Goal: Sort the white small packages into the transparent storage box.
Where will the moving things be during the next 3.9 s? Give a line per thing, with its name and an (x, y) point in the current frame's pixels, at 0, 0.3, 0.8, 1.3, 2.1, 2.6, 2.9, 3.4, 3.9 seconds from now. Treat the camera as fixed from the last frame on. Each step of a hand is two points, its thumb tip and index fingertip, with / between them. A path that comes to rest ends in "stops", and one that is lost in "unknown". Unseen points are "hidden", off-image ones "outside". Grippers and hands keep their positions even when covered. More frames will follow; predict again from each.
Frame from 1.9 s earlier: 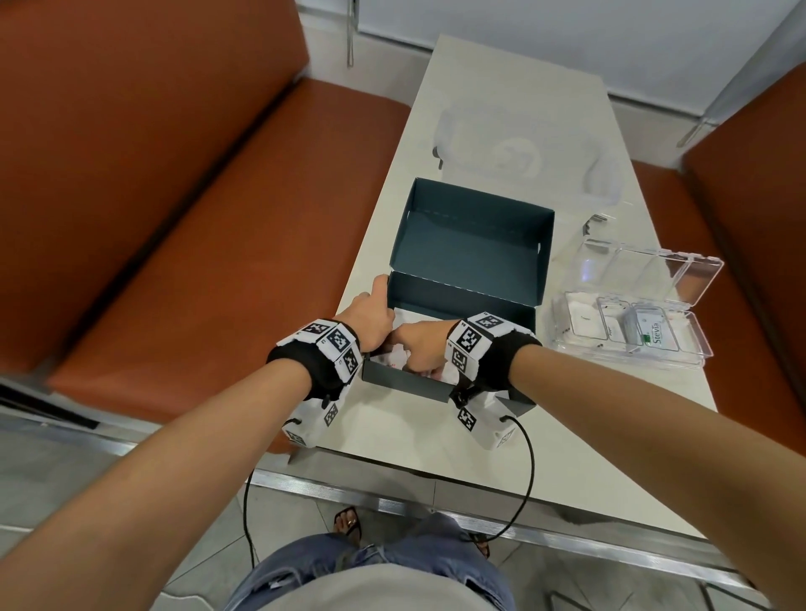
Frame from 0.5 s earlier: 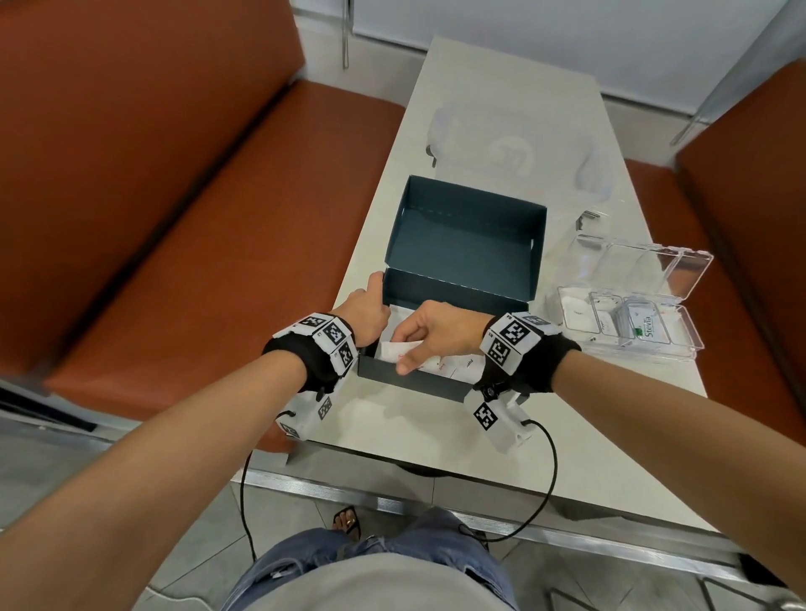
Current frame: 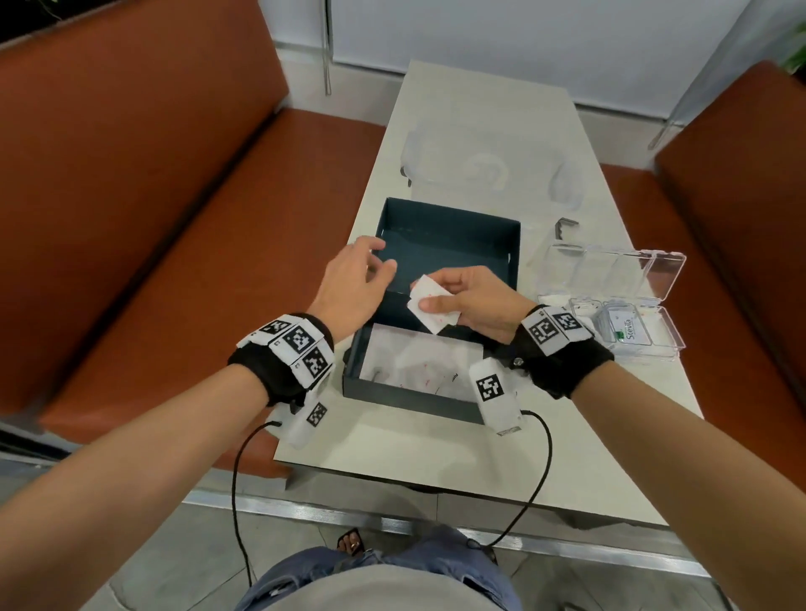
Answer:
bunch of small white packets: (432, 305) (474, 280) (617, 279) (666, 304) (645, 311) (643, 284) (636, 285) (624, 286) (613, 288)
small white packet: hidden hidden hidden hidden hidden (656, 303) (618, 317) (585, 326) hidden
left hand: (393, 258)/(384, 239) (484, 258)/(500, 268) (605, 279)/(603, 272) (662, 298)/(661, 291) (637, 308)/(644, 298) (651, 288)/(650, 272) (591, 262)/(596, 264) (577, 299)/(608, 299) (615, 306)/(608, 277)
right hand: (419, 309)/(413, 293) (466, 274)/(472, 264) (602, 282)/(609, 272) (680, 295)/(676, 295) (660, 332)/(655, 330) (662, 288)/(658, 285) (627, 313)/(633, 311) (603, 313)/(596, 318) (637, 280)/(622, 289)

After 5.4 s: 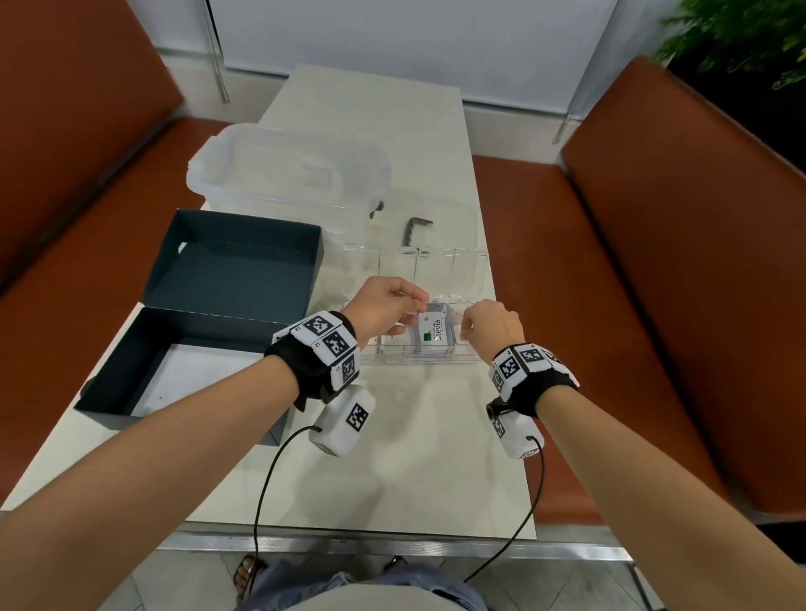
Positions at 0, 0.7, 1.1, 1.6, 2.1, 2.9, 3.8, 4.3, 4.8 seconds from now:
bunch of small white packets: hidden hidden hidden (179, 388) (159, 390) (174, 401) (147, 270) (184, 277) (294, 276)
left hand: (418, 303)/(426, 299) (172, 311)/(165, 289) (132, 341)/(148, 303) (135, 346)/(155, 305) (138, 345)/(156, 302) (139, 348)/(155, 302) (98, 231)/(158, 258) (206, 277)/(234, 274) (313, 283)/(324, 277)
right hand: (468, 324)/(466, 327) (217, 365)/(214, 360) (260, 420)/(246, 378) (213, 401)/(199, 363) (175, 411)/(156, 375) (191, 404)/(193, 404) (123, 273)/(136, 272) (167, 313)/(182, 320) (323, 274)/(325, 273)

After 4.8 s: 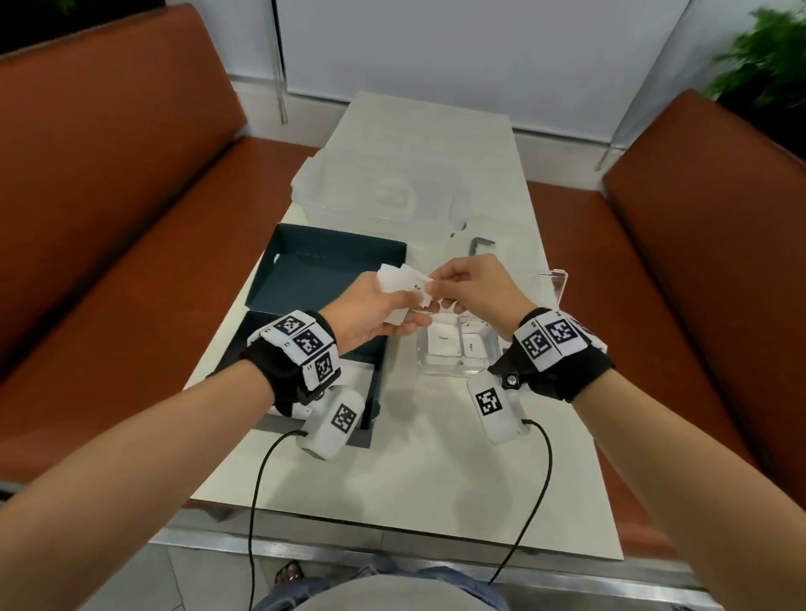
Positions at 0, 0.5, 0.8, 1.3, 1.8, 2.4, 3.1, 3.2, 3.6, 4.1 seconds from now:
bunch of small white packets: (403, 287) (445, 277) (445, 286) (413, 293) (427, 308) (454, 308) (438, 290) (439, 288) (428, 290) (464, 301)
small white packet: hidden (488, 286) (485, 304) (472, 343) hidden hidden hidden hidden hidden hidden
small white packet with red print: hidden hidden hidden hidden hidden hidden (487, 300) (489, 300) (522, 315) (551, 335)
left hand: (422, 295)/(428, 290) (482, 279)/(474, 281) (480, 297)/(469, 301) (444, 299)/(436, 304) (440, 268)/(449, 304) (457, 282)/(488, 297) (456, 311)/(458, 301) (457, 305)/(457, 296) (440, 302)/(440, 290) (475, 316)/(474, 304)
right hand: (429, 287)/(429, 286) (488, 302)/(501, 301) (493, 298)/(497, 289) (479, 337)/(481, 332) (472, 345)/(473, 339) (447, 318)/(460, 297) (494, 294)/(495, 278) (493, 294)/(492, 279) (532, 303)/(526, 300) (543, 336)/(545, 332)

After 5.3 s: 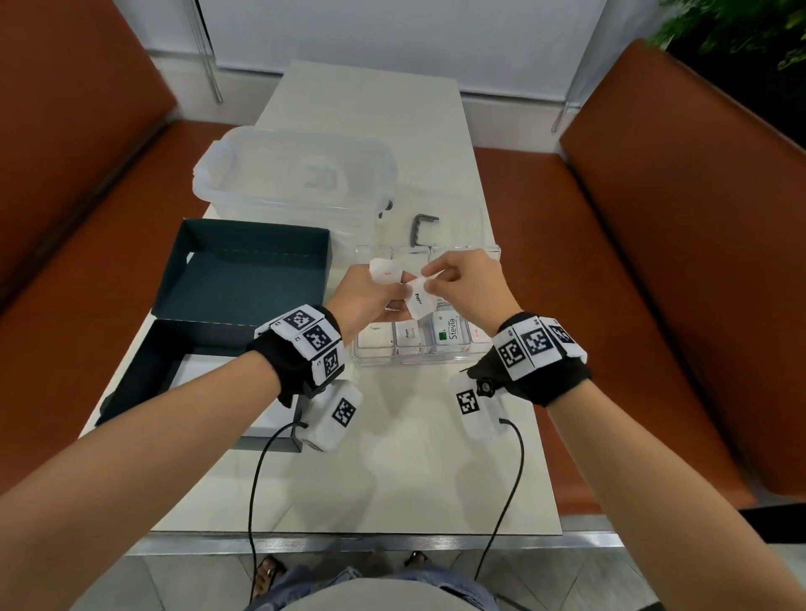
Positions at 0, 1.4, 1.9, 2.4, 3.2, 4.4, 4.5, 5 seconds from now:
bunch of small white packets: (387, 273) (372, 305) (382, 301) (372, 290) (376, 292) (471, 276) (484, 291) hidden
small white packet: hidden hidden (401, 294) (412, 327) hidden hidden hidden hidden
left hand: (406, 293)/(413, 286) (363, 279)/(392, 296) (381, 276)/(400, 290) (362, 274)/(387, 286) (375, 270)/(391, 291) (462, 238)/(486, 264) (454, 243)/(470, 268) (430, 270)/(443, 282)
right hand: (425, 278)/(424, 271) (391, 293)/(393, 289) (409, 292)/(415, 286) (428, 318)/(424, 321) (413, 276)/(412, 282) (479, 274)/(480, 272) (494, 287)/(496, 285) (483, 324)/(491, 323)

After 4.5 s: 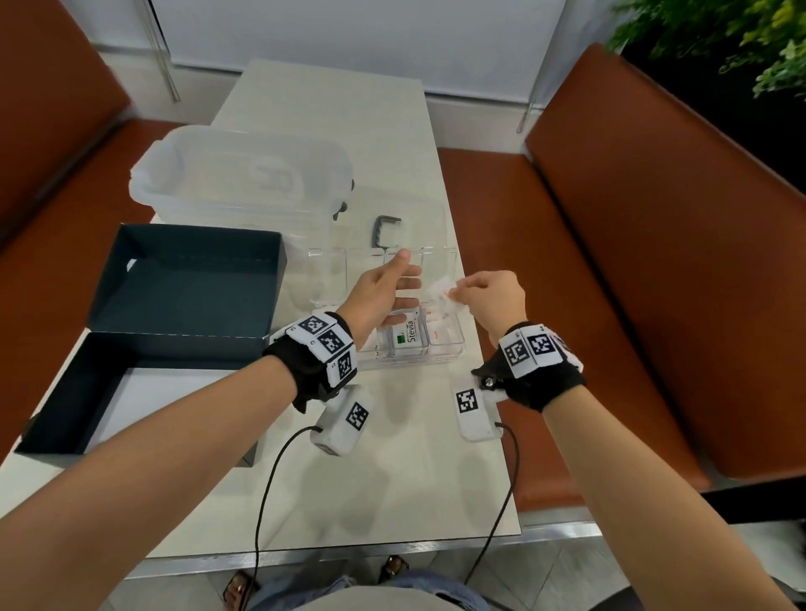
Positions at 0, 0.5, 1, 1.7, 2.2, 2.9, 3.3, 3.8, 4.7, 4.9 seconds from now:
bunch of small white packets: hidden hidden hidden hidden (148, 437) (122, 447) (135, 441) (163, 404) (249, 289) (294, 282)
small white packet: hidden hidden hidden hidden hidden hidden hidden hidden (296, 285) (318, 284)
left hand: (405, 245)/(424, 270) (382, 273)/(397, 285) (368, 286)/(388, 293) (265, 278)/(280, 279) (93, 379)/(83, 353) (86, 382)/(81, 358) (85, 382)/(78, 357) (91, 366)/(82, 342) (253, 305)/(244, 287) (293, 297)/(283, 282)
right hand: (450, 288)/(452, 287) (442, 325)/(450, 325) (446, 330)/(456, 324) (300, 303)/(296, 309) (226, 440)/(215, 413) (151, 446)/(111, 449) (174, 442)/(168, 447) (162, 402)/(145, 396) (297, 283)/(276, 292) (322, 288)/(315, 287)

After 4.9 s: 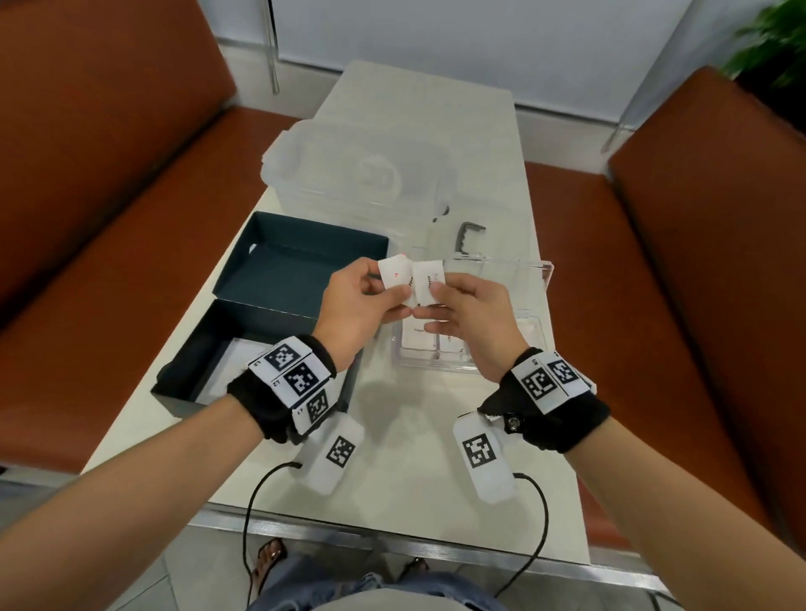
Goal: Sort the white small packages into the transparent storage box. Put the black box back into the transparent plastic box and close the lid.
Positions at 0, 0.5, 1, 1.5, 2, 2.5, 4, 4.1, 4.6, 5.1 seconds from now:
bunch of small white packets: (409, 277) (464, 293) (434, 280) (413, 287) (454, 300) (541, 321) hidden hidden hidden hidden
small white packet: (429, 282) (453, 299) (474, 312) (452, 333) hidden hidden hidden hidden hidden hidden
left hand: (405, 290)/(397, 275) (464, 307)/(451, 299) (438, 282)/(431, 281) (415, 289)/(408, 287) (447, 295)/(449, 298) (524, 323)/(527, 318) (365, 212)/(372, 200) (296, 195)/(303, 183) (226, 299)/(224, 287) (203, 292)/(209, 262)
right hand: (435, 286)/(425, 284) (474, 305)/(484, 307) (481, 305)/(485, 301) (453, 329)/(461, 320) (490, 282)/(483, 288) (554, 319)/(552, 316) (443, 252)/(436, 246) (403, 260)/(404, 248) (363, 313)/(367, 311) (358, 299)/(360, 277)

